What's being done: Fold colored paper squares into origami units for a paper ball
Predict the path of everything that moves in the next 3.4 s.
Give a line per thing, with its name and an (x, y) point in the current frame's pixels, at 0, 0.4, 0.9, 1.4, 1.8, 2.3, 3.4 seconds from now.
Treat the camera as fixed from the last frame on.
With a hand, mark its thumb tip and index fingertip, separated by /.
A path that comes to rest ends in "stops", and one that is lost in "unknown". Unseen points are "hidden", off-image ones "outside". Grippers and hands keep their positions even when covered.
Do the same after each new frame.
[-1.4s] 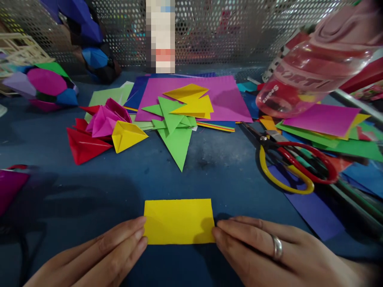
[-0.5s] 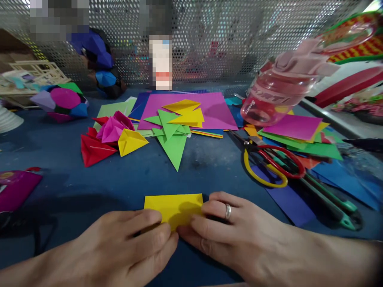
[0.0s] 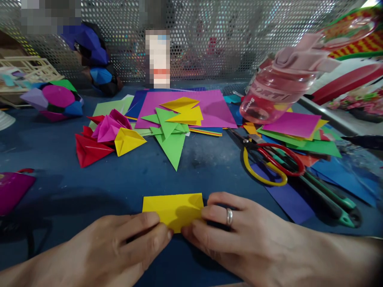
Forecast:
yellow paper square: (173, 212) (174, 213) (174, 214) (171, 220) (164, 223) outside (165, 226)
left hand: (152, 274)/(171, 247) (139, 272)/(162, 243) (114, 268)/(143, 242) unknown
right hand: (205, 254)/(207, 251) (216, 255)/(211, 251) (225, 255)/(221, 251) (222, 218)/(202, 214) (178, 219)/(162, 196) (167, 282)/(164, 268) (190, 243)/(188, 229)

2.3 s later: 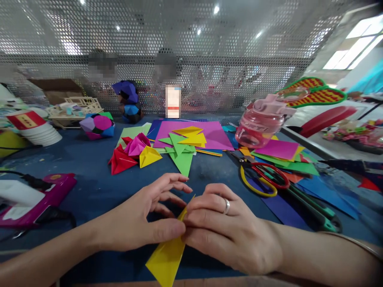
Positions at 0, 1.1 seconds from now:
yellow paper square: (173, 246) (183, 215)
left hand: (185, 230)/(190, 181) (168, 217)/(182, 189)
right hand: (190, 234)/(186, 236) (201, 228)/(199, 223)

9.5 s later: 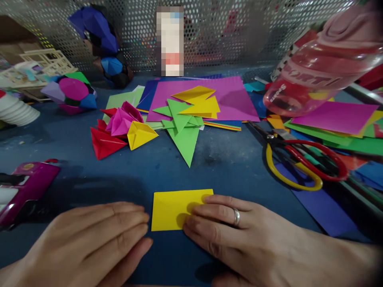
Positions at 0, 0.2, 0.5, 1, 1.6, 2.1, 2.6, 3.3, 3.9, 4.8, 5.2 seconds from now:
yellow paper square: (181, 210) (184, 210) (184, 209) (185, 209) (184, 210) (184, 210) (184, 212) (183, 206) (181, 202) (184, 203) (187, 203)
right hand: outside/(188, 240) outside/(189, 242) outside/(195, 247) outside/(197, 249) outside/(192, 246) outside/(189, 242) outside/(185, 239) (205, 217)/(204, 215) (190, 216)/(201, 219) (206, 214)/(217, 218) (219, 213)/(232, 215)

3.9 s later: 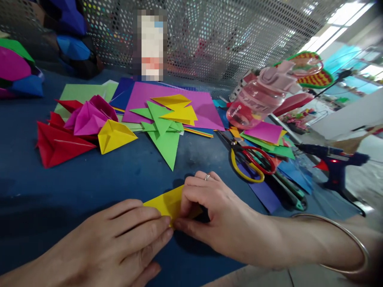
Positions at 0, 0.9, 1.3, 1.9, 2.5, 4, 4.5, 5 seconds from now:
yellow paper square: (168, 206) (172, 207) (174, 207) (176, 209) (174, 214) (162, 209) (161, 205) (162, 209)
left hand: (157, 246)/(177, 238) (158, 240)/(176, 238) (167, 247)/(177, 236) (162, 248)/(180, 240) (156, 228)/(176, 200) (166, 278)/(167, 263) unknown
right hand: (178, 220)/(189, 220) (192, 214)/(203, 215) (203, 211)/(215, 210) (205, 194)/(211, 196) (194, 211)/(193, 207) (173, 215)/(183, 214) (172, 215)/(184, 213) (174, 215)/(189, 214)

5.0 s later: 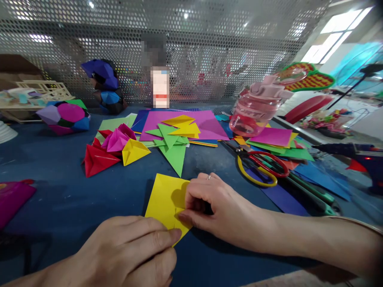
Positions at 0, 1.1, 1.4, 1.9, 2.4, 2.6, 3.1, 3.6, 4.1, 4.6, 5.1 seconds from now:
yellow paper square: (169, 205) (174, 203) (176, 205) (175, 209) (175, 210) (175, 210) (175, 210) (177, 210) (180, 208) stops
left hand: (176, 261)/(180, 255) (180, 256)/(187, 246) (174, 254)/(188, 251) (128, 223)/(169, 218) (142, 234)/(172, 205) (141, 212)/(172, 200) (138, 204)/(168, 203) (133, 230)/(166, 222) (159, 226)/(172, 236) (174, 216)/(175, 215) (172, 215)/(176, 212)
right hand: (182, 215)/(195, 213) (197, 211)/(188, 196) (206, 205)/(187, 199) (203, 228)/(179, 232) (202, 230)/(178, 234) (202, 231)/(178, 232) (200, 231)/(180, 232) (200, 231)/(181, 230) (200, 258)/(179, 247) (201, 264)/(177, 251) (201, 263)/(179, 249)

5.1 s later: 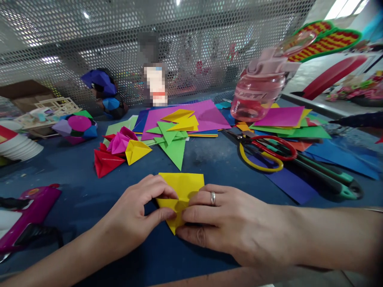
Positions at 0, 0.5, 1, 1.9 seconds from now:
left hand: (172, 205)/(175, 203) (171, 203)/(170, 197) (166, 200)/(165, 180) (157, 184)/(156, 168)
right hand: (198, 247)/(178, 235) (200, 246)/(171, 230) (200, 248)/(169, 236) (200, 273)/(170, 238)

